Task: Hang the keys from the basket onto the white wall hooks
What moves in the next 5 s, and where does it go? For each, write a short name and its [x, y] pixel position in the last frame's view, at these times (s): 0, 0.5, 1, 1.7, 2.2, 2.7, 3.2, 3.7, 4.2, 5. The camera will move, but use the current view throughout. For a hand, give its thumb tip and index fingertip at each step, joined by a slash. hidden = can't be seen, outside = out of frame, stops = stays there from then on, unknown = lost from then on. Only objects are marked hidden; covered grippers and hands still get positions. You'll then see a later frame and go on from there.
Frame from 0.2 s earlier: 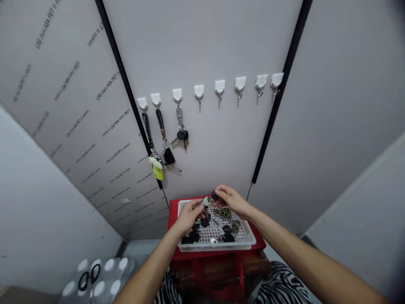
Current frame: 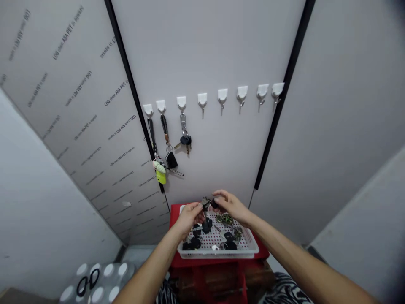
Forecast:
bunch of several black-headed keys: [209, 203] [208, 204] [205, 158] [205, 124] stops
small bunch of black keys: [207, 225] [207, 225] [207, 225] [207, 225] [205, 225] [206, 224] [210, 216] [219, 173] [224, 115] [222, 121]
left hand: [205, 205]/[205, 210] [204, 202]/[202, 212] [200, 163]/[202, 155] [199, 130]/[200, 123] [190, 230]/[194, 225] [204, 230]/[202, 224] [201, 222]/[202, 220] [218, 177]/[219, 170] [220, 120]/[220, 114] [215, 226]/[218, 220]
right hand: [213, 199]/[212, 197] [212, 198]/[214, 203] [206, 150]/[205, 154] [208, 109]/[206, 113] [207, 226]/[202, 222] [213, 229]/[208, 225] [214, 211]/[214, 214] [221, 165]/[219, 168] [228, 102]/[226, 103] [232, 230]/[226, 226]

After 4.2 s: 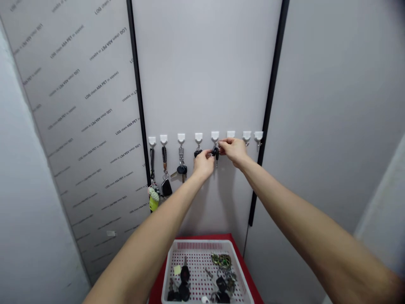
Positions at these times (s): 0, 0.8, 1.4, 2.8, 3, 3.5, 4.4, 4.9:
black keys on a large ring: [222, 296] [222, 296] [222, 296] [220, 211] [228, 176] [230, 155] stops
green and brass keys with black fob: [223, 264] [223, 264] [223, 264] [223, 264] [223, 264] [223, 264] [223, 264] [217, 270]
left hand: [212, 157]/[212, 151] [205, 268]/[209, 260] [204, 273]/[207, 279] [216, 213]/[218, 209] [224, 186]/[224, 175] [229, 167]/[231, 156] [207, 274]/[211, 265] [204, 269]/[208, 265]
right hand: [219, 143]/[217, 144] [223, 273]/[217, 268] [214, 270]/[210, 265] [222, 200]/[225, 202] [232, 167]/[234, 169] [233, 145]/[235, 147] [221, 267]/[219, 261] [220, 258]/[218, 258]

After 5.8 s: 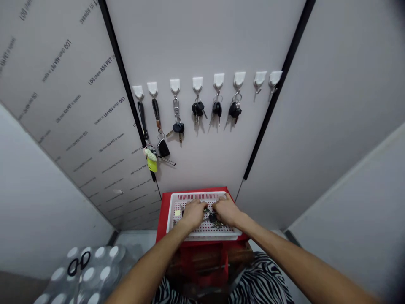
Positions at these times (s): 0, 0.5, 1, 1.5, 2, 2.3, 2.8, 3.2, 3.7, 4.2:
green and brass keys with black fob: [213, 216] [213, 212] [232, 163] [258, 106] [252, 113] stops
ring of wide black-headed keys: [186, 216] [186, 216] [186, 216] [186, 216] [186, 216] [186, 216] [182, 216] [186, 208] [248, 141] [280, 95]
left hand: [202, 210]/[207, 208] [210, 214]/[212, 204] [227, 161]/[229, 153] [257, 108]/[261, 94] [229, 148]/[232, 138] [182, 202]/[187, 196] [178, 216]/[183, 214] [187, 208]/[192, 203] [242, 147]/[241, 138] [278, 110]/[282, 98]
right hand: [218, 212]/[216, 213] [219, 204]/[214, 203] [238, 148]/[236, 147] [264, 84]/[263, 83] [268, 102]/[264, 97] [209, 197]/[203, 195] [193, 222]/[185, 220] [193, 206]/[190, 208] [249, 135]/[249, 136] [282, 87]/[282, 85]

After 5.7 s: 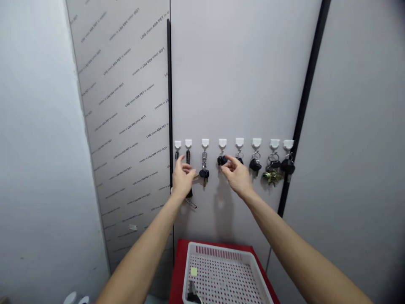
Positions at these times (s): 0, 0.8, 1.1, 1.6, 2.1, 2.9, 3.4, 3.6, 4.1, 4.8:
keys with black strap and neon green tag: [175, 182] [166, 175] [188, 224] [190, 258] stops
black fob keys with brown leather strap: [189, 184] [175, 157] [201, 218] [218, 264] stops
black keys with silver clip: [204, 171] [204, 171] [204, 171] [204, 169] [208, 149] [230, 271] stops
bunch of several black-headed keys: [222, 160] [221, 137] [210, 212] [239, 279] stops
small bunch of black keys: [240, 160] [240, 160] [240, 160] [239, 162] [238, 148] hidden hidden hidden hidden hidden
black keys on a large ring: [255, 165] [255, 165] [255, 165] [255, 165] [255, 165] [256, 163] [259, 148] [265, 166] [266, 190] [237, 184]
green and brass keys with black fob: [273, 171] [273, 171] [273, 171] [273, 171] [273, 171] [275, 166] [286, 163] [293, 166] [306, 191] [348, 168]
ring of wide black-headed keys: [288, 166] [288, 166] [288, 166] [288, 166] [288, 166] [288, 166] [288, 166] [288, 166] [285, 162] [303, 151]
left hand: [195, 169]/[184, 155] [177, 140]/[177, 139] [203, 203]/[204, 200] [210, 175]/[201, 165] [211, 143]/[211, 149] [263, 170]/[252, 162] [262, 144]/[263, 146] [268, 161]/[270, 164] [268, 187]/[271, 190] [238, 180]/[239, 183]
right hand: [223, 166]/[225, 154] [226, 138]/[225, 144] [220, 211]/[223, 218] [240, 165]/[245, 158] [243, 149]/[239, 151] [274, 166]/[282, 158] [289, 141]/[288, 149] [317, 142]/[311, 145] [287, 162]/[289, 163] [298, 148]/[308, 152]

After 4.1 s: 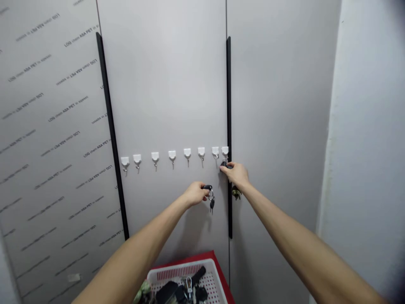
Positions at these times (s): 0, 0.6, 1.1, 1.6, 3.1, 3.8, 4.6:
keys with black strap and neon green tag: [144, 292] [144, 292] [144, 292] [144, 292] [144, 292] [143, 300] [148, 296]
black keys on a large ring: [210, 195] [179, 196] [181, 210] [178, 216] hidden hidden hidden
green and brass keys with black fob: [236, 191] [256, 168] [264, 164] hidden outside stops
ring of wide black-headed keys: [226, 166] [234, 156] [235, 156] hidden hidden hidden hidden
left hand: [209, 193]/[212, 195] [182, 192]/[183, 195] [183, 205]/[185, 209] [182, 213]/[183, 217] [148, 178]/[149, 204] [136, 285]/[136, 288] [144, 282]/[149, 279]
right hand: [222, 167]/[226, 167] [227, 155]/[233, 157] [227, 154]/[235, 155] unknown

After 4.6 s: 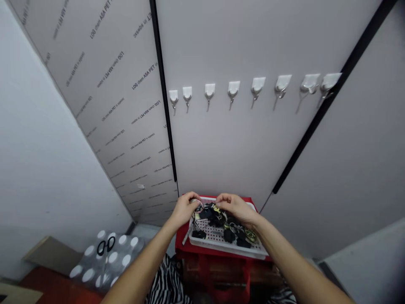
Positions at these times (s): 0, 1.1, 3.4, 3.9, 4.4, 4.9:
keys with black strap and neon green tag: [201, 211] [192, 171] [177, 151] stops
black fob keys with brown leather strap: [222, 213] [222, 213] [222, 213] [222, 213] [226, 212] [220, 196]
left hand: [197, 202]/[201, 202] [195, 148]/[198, 146] [211, 217]/[214, 206] [211, 218]/[212, 205] [210, 216]/[214, 213] [220, 188]/[224, 187]
right hand: [216, 204]/[217, 205] [194, 130]/[197, 127] [277, 207]/[264, 194] [242, 216]/[237, 213] [236, 205]/[235, 207] [221, 170]/[223, 170]

